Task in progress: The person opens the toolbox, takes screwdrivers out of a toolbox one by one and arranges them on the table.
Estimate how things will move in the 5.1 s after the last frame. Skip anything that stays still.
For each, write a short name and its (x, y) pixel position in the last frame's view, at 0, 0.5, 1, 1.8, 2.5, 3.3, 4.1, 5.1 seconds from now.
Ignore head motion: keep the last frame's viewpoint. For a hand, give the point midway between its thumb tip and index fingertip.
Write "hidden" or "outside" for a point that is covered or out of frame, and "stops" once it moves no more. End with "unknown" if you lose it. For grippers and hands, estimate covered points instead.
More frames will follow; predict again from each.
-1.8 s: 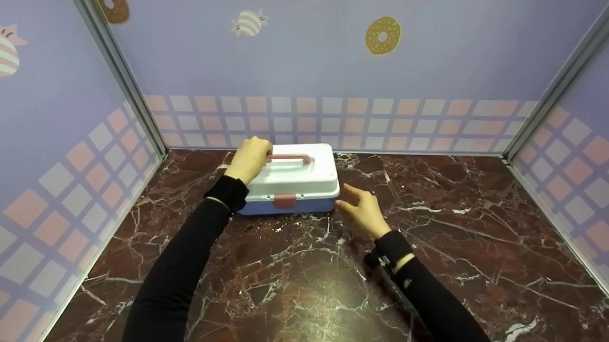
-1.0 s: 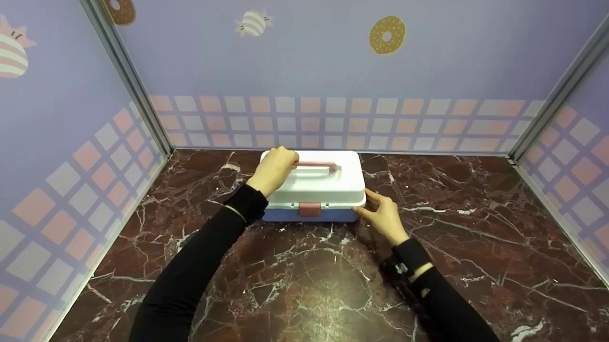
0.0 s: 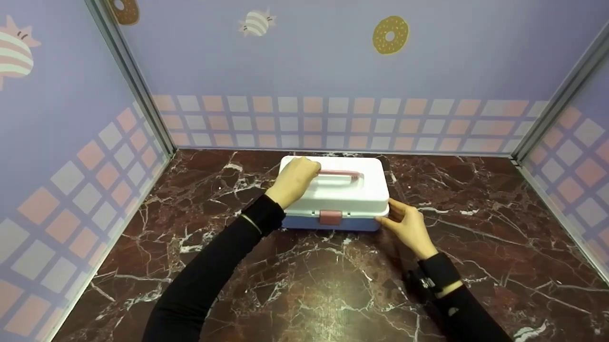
right hand: (377, 204) (383, 206) (384, 206) (374, 200) (328, 219) (327, 213) (328, 216) (326, 228)

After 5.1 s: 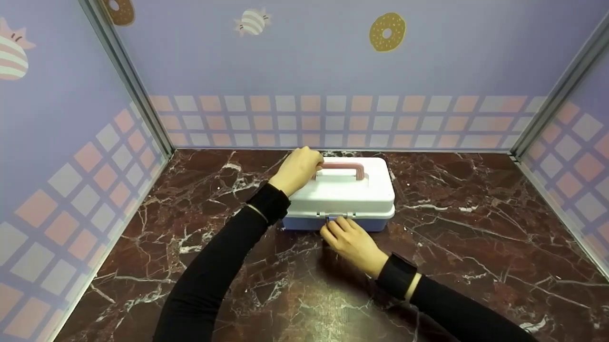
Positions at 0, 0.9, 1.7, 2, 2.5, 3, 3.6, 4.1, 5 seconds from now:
white and blue toolbox with pink handle: (338, 194) (338, 194) (337, 194) (338, 194) (337, 194) (337, 193) (335, 196) (332, 198) (327, 200)
left hand: (317, 166) (318, 166) (318, 165) (318, 165) (319, 165) (317, 166) (319, 170) (318, 172) (321, 179)
right hand: (325, 227) (332, 238) (371, 189) (382, 189) (381, 189) (383, 183) (383, 178) (378, 169) (364, 155)

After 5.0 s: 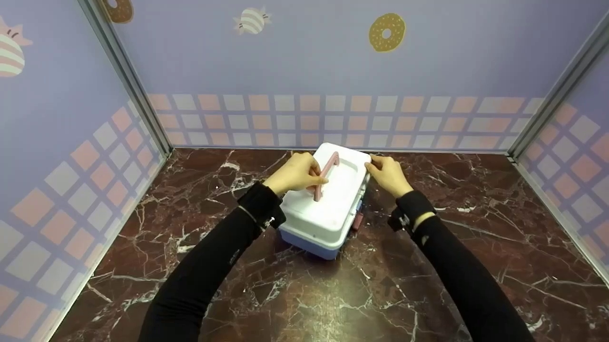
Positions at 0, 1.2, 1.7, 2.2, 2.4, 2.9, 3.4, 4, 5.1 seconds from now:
left hand: (320, 178) (320, 179) (320, 179) (317, 179) (317, 179) (317, 179) (316, 179) (315, 177) (283, 166)
right hand: (363, 154) (346, 144) (347, 145) (355, 175) (354, 184) (351, 190) stops

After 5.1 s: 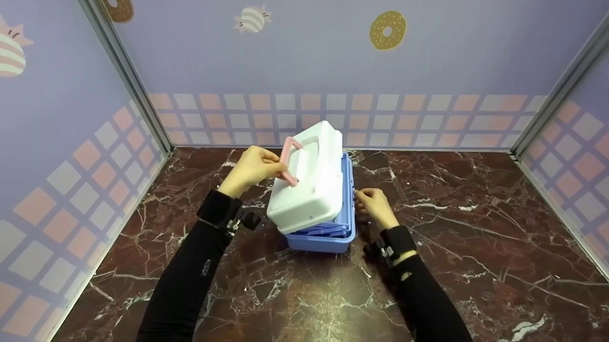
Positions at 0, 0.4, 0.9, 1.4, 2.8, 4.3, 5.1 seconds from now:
white and blue toolbox with pink handle: (315, 194) (313, 193) (308, 193) (302, 194) (287, 199) (284, 205) (283, 206)
left hand: (284, 164) (274, 164) (252, 164) (237, 166) (223, 184) (213, 210) (215, 217)

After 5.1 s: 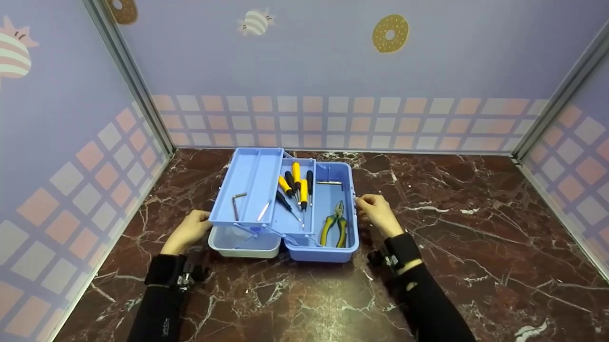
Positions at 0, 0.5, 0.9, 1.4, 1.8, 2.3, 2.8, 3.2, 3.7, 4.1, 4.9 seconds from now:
left hand: (217, 218) (218, 218) (207, 191) (217, 191) stops
right hand: (352, 200) (352, 199) (352, 200) (352, 198) (354, 197) (346, 186) (312, 180) (302, 184) (298, 187) (294, 190) (298, 181)

